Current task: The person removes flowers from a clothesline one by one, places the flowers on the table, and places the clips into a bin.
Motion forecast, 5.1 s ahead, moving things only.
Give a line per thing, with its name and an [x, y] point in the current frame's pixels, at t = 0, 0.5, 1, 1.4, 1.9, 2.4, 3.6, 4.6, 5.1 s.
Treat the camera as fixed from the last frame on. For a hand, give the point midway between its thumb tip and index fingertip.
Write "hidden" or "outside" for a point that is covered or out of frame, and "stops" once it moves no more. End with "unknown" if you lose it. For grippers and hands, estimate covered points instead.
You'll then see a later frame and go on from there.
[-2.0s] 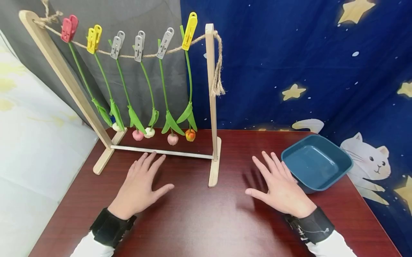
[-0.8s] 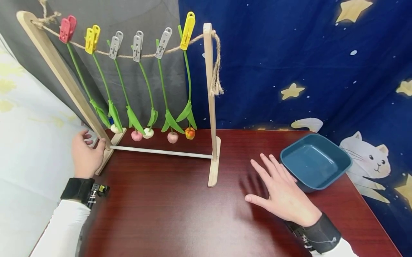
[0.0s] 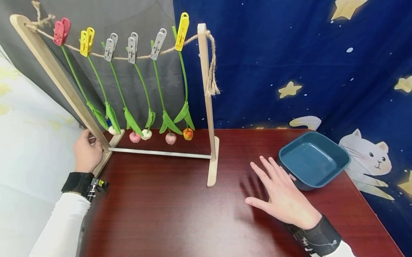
wooden clothesline rack: [160, 153] [161, 153] [169, 156] [176, 157] [174, 161] [185, 161] [185, 162] [175, 163] [175, 163]
red clothespin: [62, 32] [63, 32] [78, 36] [91, 37] [99, 40] [123, 41] [130, 41] [115, 38] [115, 38]
yellow clothespin: [87, 41] [88, 42] [104, 45] [118, 47] [123, 49] [145, 49] [142, 48] [79, 39] [79, 39]
gray clothespin: [111, 47] [113, 47] [129, 50] [144, 51] [152, 54] [175, 55] [180, 56] [163, 52] [163, 52]
gray clothespin: [132, 48] [135, 48] [153, 50] [168, 52] [177, 54] [201, 55] [206, 56] [193, 53] [193, 53]
blue tulip: [89, 103] [90, 104] [100, 108] [110, 110] [108, 113] [125, 114] [119, 114] [59, 99] [59, 99]
white tulip: [107, 104] [108, 105] [119, 108] [129, 110] [131, 113] [148, 114] [151, 115] [132, 112] [132, 112]
pink tulip: [126, 109] [126, 111] [139, 113] [148, 116] [153, 118] [169, 121] [172, 121] [161, 119] [161, 119]
white tulip: [149, 109] [150, 112] [164, 113] [173, 115] [177, 118] [192, 120] [194, 120] [181, 117] [181, 117]
left hand: [99, 134] [99, 134] [107, 138] [114, 140] [113, 144] [126, 146] [126, 146] [108, 120] [118, 94]
right hand: [251, 182] [251, 183] [250, 182] [248, 183] [228, 185] unknown

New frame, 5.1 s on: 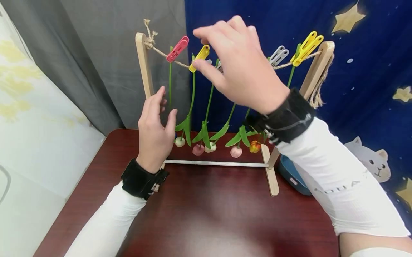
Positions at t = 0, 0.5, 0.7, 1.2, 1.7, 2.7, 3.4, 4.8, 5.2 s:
red clothespin: [178, 49] [177, 51] [176, 53] [180, 50] [189, 53] [264, 118] [305, 155] [298, 172] [300, 174]
blue tulip: [170, 106] [168, 102] [168, 103] [165, 104] [157, 113] [190, 144] [166, 190] [164, 197] [168, 201]
left hand: [173, 99] [173, 93] [173, 93] [170, 96] [161, 101] [187, 147] [195, 188] [196, 195] [198, 177]
right hand: [198, 51] [182, 42] [182, 43] [188, 40] [196, 47] [275, 119] [315, 157] [308, 172] [303, 156]

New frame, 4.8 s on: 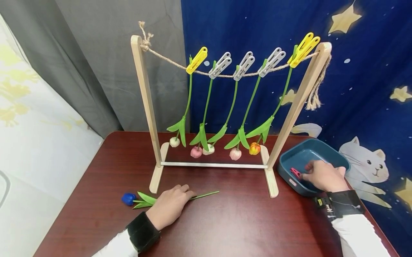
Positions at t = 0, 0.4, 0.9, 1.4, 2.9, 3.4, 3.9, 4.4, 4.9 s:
yellow clothespin: [197, 60] [197, 60] [197, 60] [197, 60] [203, 58] [220, 68] [250, 99] [289, 131] [304, 153]
white tulip: [184, 117] [184, 117] [184, 117] [184, 117] [180, 115] [177, 127] [178, 145] [170, 172] [167, 197]
left hand: [195, 197] [196, 179] [187, 133] [191, 104] [186, 111] [183, 124] [184, 141] [184, 170] [187, 196]
right hand: [307, 173] [302, 157] [269, 107] [212, 52] [213, 48] [233, 61] [264, 97] [300, 132] [315, 155]

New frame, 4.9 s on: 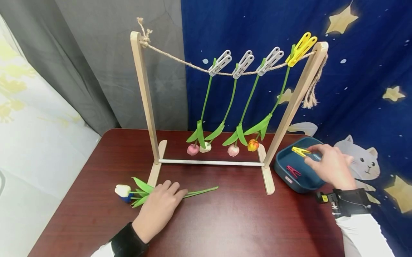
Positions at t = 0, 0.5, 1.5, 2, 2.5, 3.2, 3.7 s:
yellow clothespin: [301, 151] [299, 166] [297, 169] [301, 172] stops
left hand: [184, 194] [178, 200] [180, 197] [186, 179] [190, 144] [207, 108] [208, 108]
right hand: [310, 154] [307, 168] [307, 170] [305, 150] [285, 109] [228, 55] [228, 57]

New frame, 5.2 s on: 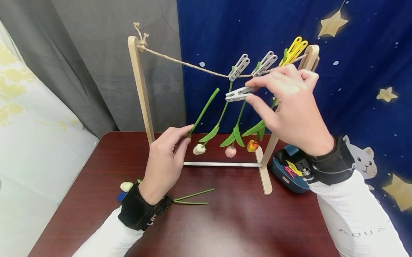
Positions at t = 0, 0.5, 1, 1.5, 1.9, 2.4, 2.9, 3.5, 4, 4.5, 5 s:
gray clothespin: [239, 94] [257, 117] [281, 136] [296, 152] [298, 164] [295, 166] [288, 167] stops
pink tulip: [185, 137] [180, 151] [170, 182] [164, 201] [163, 206] stops
left hand: [195, 133] [185, 151] [178, 181] [181, 202] [182, 207] [178, 207] [177, 207] [184, 201] [194, 180] [205, 147] [217, 117]
right hand: [249, 91] [267, 119] [291, 139] [304, 153] [305, 164] [304, 171] [303, 170] [298, 159] [286, 148] [273, 112] [252, 59]

